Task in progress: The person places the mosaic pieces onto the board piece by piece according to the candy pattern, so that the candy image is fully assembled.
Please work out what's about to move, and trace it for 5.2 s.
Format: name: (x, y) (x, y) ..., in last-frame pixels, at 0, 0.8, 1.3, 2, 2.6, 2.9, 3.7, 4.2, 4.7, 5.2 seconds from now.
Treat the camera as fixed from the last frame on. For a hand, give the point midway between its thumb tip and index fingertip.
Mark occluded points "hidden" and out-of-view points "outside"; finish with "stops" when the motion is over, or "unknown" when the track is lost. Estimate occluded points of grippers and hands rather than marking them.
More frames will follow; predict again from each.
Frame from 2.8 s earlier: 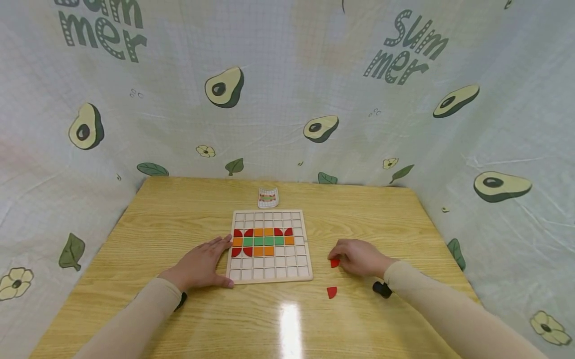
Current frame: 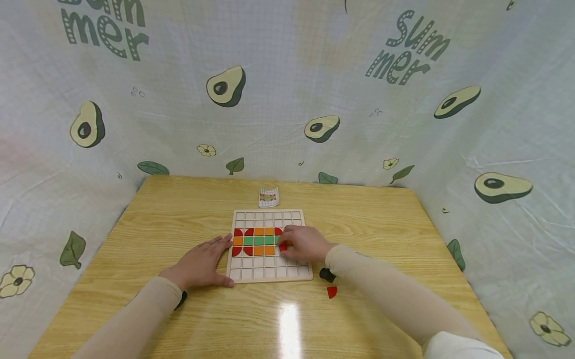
red quarter-circle mosaic piece: (332, 292) (332, 292) (332, 292) (332, 292) (332, 292) (331, 289) (328, 272) stops
right hand: (280, 253) (277, 253) (287, 253) (325, 268) (330, 291) (330, 291) (329, 279) (331, 278) (330, 276) (331, 273)

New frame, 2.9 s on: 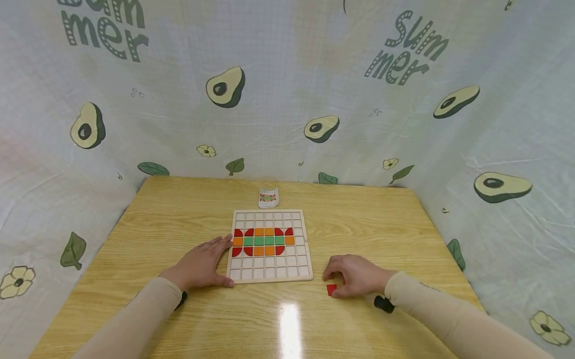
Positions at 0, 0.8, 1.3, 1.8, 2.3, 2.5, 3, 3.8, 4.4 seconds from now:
red quarter-circle mosaic piece: (332, 289) (328, 272) (328, 271) (328, 270) (328, 267) (327, 264) (317, 254) (291, 249) (291, 250)
right hand: (330, 291) (329, 279) (331, 278) (330, 276) (331, 273) (330, 270) (318, 259) (292, 252) (292, 252)

